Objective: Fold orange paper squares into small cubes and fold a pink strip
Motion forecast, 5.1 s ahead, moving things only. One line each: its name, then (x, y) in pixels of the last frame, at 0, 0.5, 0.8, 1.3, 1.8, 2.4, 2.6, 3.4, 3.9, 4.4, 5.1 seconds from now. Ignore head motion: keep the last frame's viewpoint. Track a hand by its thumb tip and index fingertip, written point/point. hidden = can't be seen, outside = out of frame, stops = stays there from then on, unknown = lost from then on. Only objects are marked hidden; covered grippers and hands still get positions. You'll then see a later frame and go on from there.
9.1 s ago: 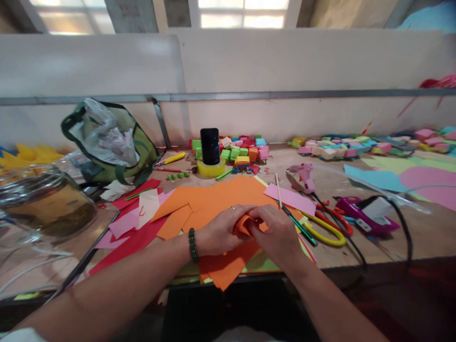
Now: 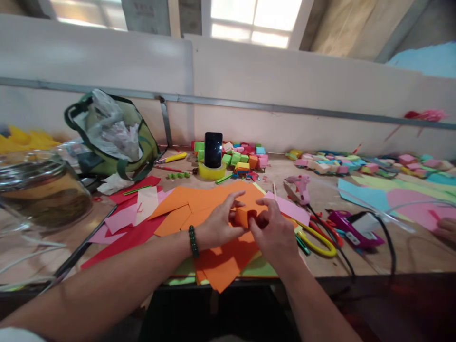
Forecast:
small orange paper cube: (245, 219) (249, 218) (246, 224) (246, 221) (242, 223) (242, 223) (240, 221) (260, 190) (250, 185) stops
orange paper square: (224, 253) (224, 253) (224, 253) (224, 253) (224, 253) (224, 253) (224, 253) (224, 253) (224, 253) (231, 236) (239, 243)
left hand: (250, 232)/(247, 193) (254, 230)/(254, 217) (249, 241)/(258, 222) (249, 237)/(253, 208) (243, 233)/(249, 221) (244, 233)/(249, 220) (242, 232)/(248, 220) (236, 201)/(233, 187) (238, 284)/(245, 229) (225, 276)/(232, 277) (199, 263)/(220, 255)
right hand: (254, 216)/(256, 208) (255, 220)/(256, 214) (255, 220)/(252, 220) (255, 218)/(252, 211) (254, 219)/(251, 213) (253, 221)/(248, 210) (252, 219)/(248, 206) (263, 197)/(261, 201) (250, 261)/(246, 231) (243, 266)/(233, 273) (266, 263)/(250, 266)

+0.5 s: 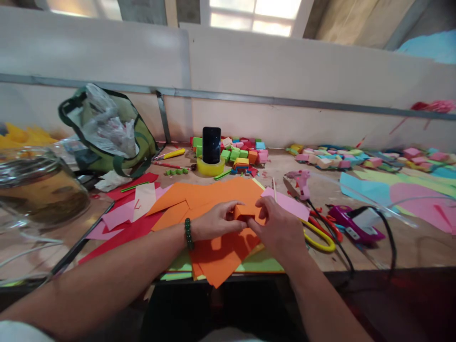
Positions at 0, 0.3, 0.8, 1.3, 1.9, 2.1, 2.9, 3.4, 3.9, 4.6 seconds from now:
small orange paper cube: (246, 214) (243, 220) (243, 217) (239, 219) (240, 219) (237, 217) (258, 186) (248, 180) stops
orange paper square: (221, 249) (221, 249) (221, 249) (221, 249) (221, 249) (221, 249) (221, 249) (221, 249) (226, 233) (234, 240)
left hand: (251, 226)/(252, 213) (245, 237)/(255, 217) (247, 233)/(251, 204) (241, 228)/(246, 217) (241, 229)/(247, 216) (239, 228)/(246, 216) (233, 197)/(230, 183) (234, 280)/(241, 225) (221, 271)/(228, 272) (195, 259)/(217, 251)
right hand: (253, 216)/(254, 210) (253, 216)/(250, 216) (253, 214)/(249, 206) (252, 214)/(249, 208) (251, 217)/(246, 206) (249, 214)/(246, 202) (261, 192)/(259, 197) (247, 256)/(242, 227) (239, 262)/(229, 269) (262, 258)/(246, 261)

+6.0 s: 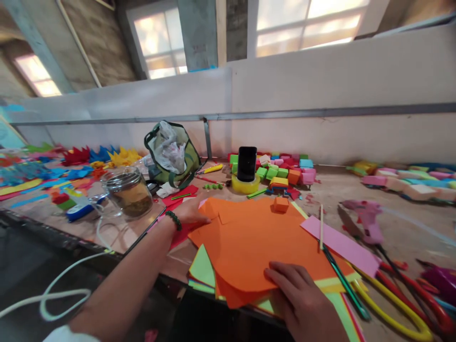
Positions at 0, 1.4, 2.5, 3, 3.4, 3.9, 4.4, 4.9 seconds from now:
orange paper square: (249, 249) (254, 264) (251, 249) (248, 245) (241, 243) (238, 241) (229, 239) (250, 256)
left hand: (209, 222)/(208, 202) (240, 257)/(231, 260) (252, 231)/(251, 230) (238, 242)/(245, 246) (220, 251)/(232, 255) (208, 258)/(222, 259) (210, 265)/(223, 264) (199, 264)/(221, 265)
right hand: (282, 285)/(266, 273) (280, 261)/(278, 239) (273, 242)/(269, 222) (271, 244)/(266, 223) (270, 243)/(266, 222) (270, 243)/(265, 224) (234, 270)/(228, 267) (307, 283)/(282, 279)

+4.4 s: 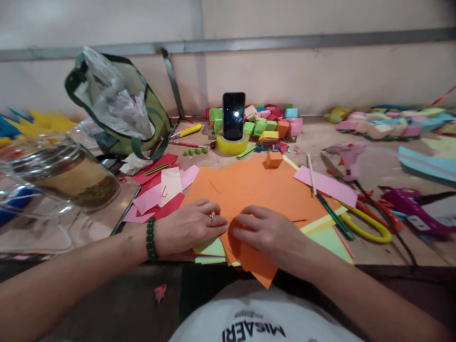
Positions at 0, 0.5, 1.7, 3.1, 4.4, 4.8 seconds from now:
orange paper square: (239, 207) (259, 222) (268, 206) (263, 224) (245, 207) (260, 210)
left hand: (216, 236)/(229, 231) (203, 237)/(227, 231) (263, 209)/(261, 182) (271, 202)/(250, 211) (221, 172)/(233, 174) (283, 268)/(265, 225)
right hand: (243, 234)/(235, 232) (313, 226)/(289, 228) (286, 220)/(297, 220) (275, 203)/(276, 204) (303, 216)/(290, 217) (276, 231)/(265, 233)

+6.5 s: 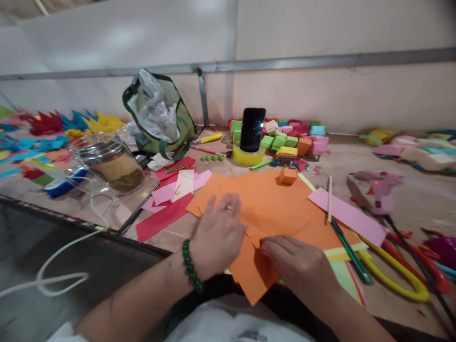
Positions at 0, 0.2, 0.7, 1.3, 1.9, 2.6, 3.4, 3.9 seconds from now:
orange paper square: (258, 226) (261, 226) (254, 226) (246, 225) (252, 225) (249, 225) (256, 225) (267, 236)
left hand: (244, 223)/(240, 203) (257, 240)/(252, 216) (250, 229)/(238, 202) (244, 230)/(244, 207) (247, 230)/(244, 207) (247, 231)/(248, 209) (251, 231)/(256, 209) (253, 238)/(246, 208)
right hand: (271, 247)/(264, 252) (271, 247)/(264, 254) (271, 251)/(262, 256) (251, 231)/(243, 208) (272, 222)/(262, 207) (254, 232)/(248, 214) (271, 227)/(262, 212) (303, 232)/(299, 221)

